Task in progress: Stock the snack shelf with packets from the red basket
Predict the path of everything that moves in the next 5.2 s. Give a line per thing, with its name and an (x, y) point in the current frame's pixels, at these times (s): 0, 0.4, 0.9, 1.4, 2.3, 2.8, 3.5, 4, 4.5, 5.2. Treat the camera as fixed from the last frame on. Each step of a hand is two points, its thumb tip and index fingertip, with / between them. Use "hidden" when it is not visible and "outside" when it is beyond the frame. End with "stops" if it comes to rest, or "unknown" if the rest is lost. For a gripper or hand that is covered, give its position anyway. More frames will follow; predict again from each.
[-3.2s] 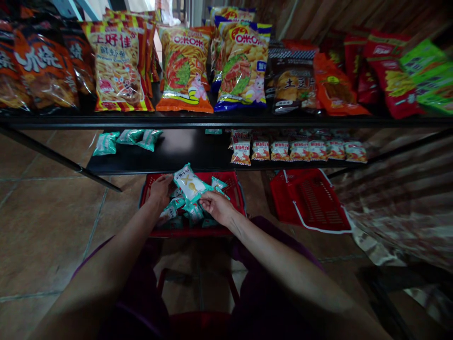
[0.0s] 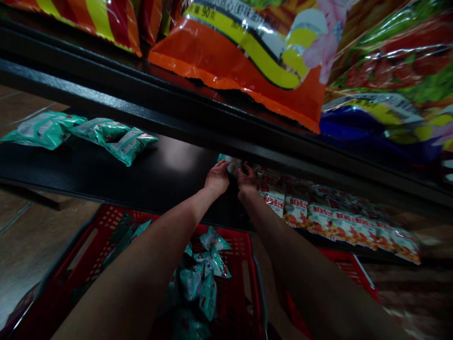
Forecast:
teal and white snack packet: hidden hidden hidden hidden hidden (195, 298) (179, 294) (197, 329) outside outside
left hand: (226, 172)/(232, 166) (226, 173)/(232, 166) (222, 175)/(229, 166) (214, 177)/(221, 171) (176, 256)/(178, 245) outside/(169, 317) (152, 264)/(156, 266) outside outside outside
right hand: (238, 169)/(241, 163) (238, 170)/(240, 166) (238, 169)/(241, 167) (240, 172)/(245, 164) (200, 265)/(201, 257) (247, 303)/(234, 298) (207, 294)/(212, 297) (231, 312)/(229, 291) outside (219, 316)/(211, 304)

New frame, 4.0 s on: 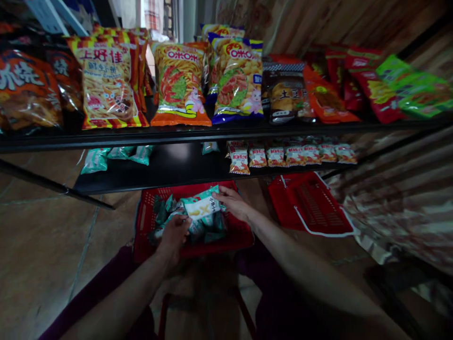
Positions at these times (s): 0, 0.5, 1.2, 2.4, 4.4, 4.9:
teal and white snack packet: (202, 206) (210, 225) (215, 222) (210, 214) (194, 198) (195, 197)
left hand: (191, 218)/(190, 218) (199, 222)/(197, 216) (219, 225)/(214, 220) unknown
right hand: (211, 195)/(213, 194) (206, 213)/(207, 210) (208, 198)/(206, 199) (215, 195)/(214, 193) (208, 210)/(204, 203) (210, 210)/(205, 201)

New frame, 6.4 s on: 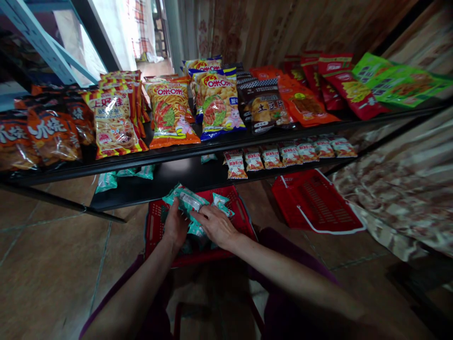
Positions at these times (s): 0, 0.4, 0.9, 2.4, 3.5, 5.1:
teal and white snack packet: (188, 201) (186, 205) (188, 206) (196, 217) (212, 201) (182, 211)
left hand: (178, 198)/(186, 199) (176, 198)/(188, 197) (175, 196)/(190, 195) (190, 200)/(191, 199) (205, 218)/(206, 219) (180, 199)/(178, 201)
right hand: (200, 220)/(190, 214) (196, 223)/(192, 212) (200, 210)/(207, 211) (206, 196)/(206, 199) (223, 183)/(226, 184) (191, 228)/(187, 205)

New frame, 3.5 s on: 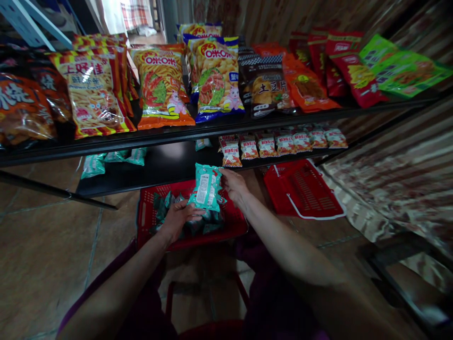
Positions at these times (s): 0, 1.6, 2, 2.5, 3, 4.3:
teal and white snack packet: (206, 188) (174, 197) (181, 192) (186, 190) (183, 198) (199, 185)
left hand: (199, 204)/(199, 205) (172, 185)/(170, 187) (177, 183)/(177, 187) (172, 181)/(175, 183) (171, 183)/(171, 184) (202, 194)/(195, 186)
right hand: (217, 169)/(221, 171) (184, 214)/(180, 191) (190, 203)/(182, 192) (196, 191)/(195, 188) (193, 201)/(192, 199) (201, 192)/(203, 182)

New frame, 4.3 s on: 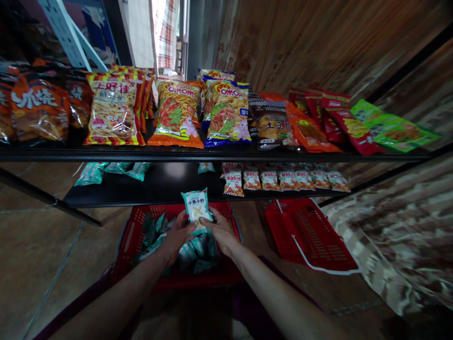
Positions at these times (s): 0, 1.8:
teal and white snack packet: (198, 210) (208, 170)
left hand: (200, 221)/(194, 210) (208, 176)/(203, 168)
right hand: (200, 218)/(202, 207) (211, 174)/(216, 166)

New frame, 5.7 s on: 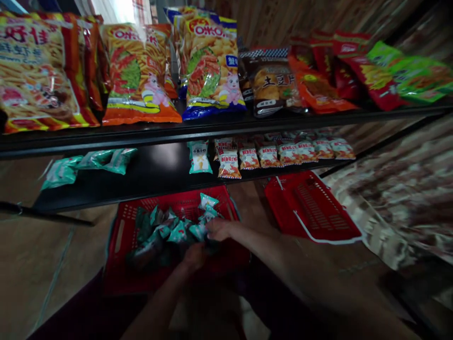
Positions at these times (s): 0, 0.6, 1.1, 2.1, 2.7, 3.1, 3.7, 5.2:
teal and white snack packet: hidden hidden (202, 226) (186, 223) (176, 225) (179, 225) (182, 209) (184, 235)
left hand: (207, 251)/(210, 251) (199, 256)/(202, 259) (202, 245)/(190, 219) (182, 228)/(174, 207) (179, 221)/(178, 208) (183, 226)/(178, 209) (192, 236)/(172, 202) (162, 207)/(162, 212)
right hand: (210, 237)/(208, 236) (212, 235)/(207, 233) (212, 221)/(207, 219) (195, 212)/(192, 206) (188, 205)/(190, 206) (184, 201)/(189, 201) (190, 191)/(193, 194) (184, 195)/(189, 205)

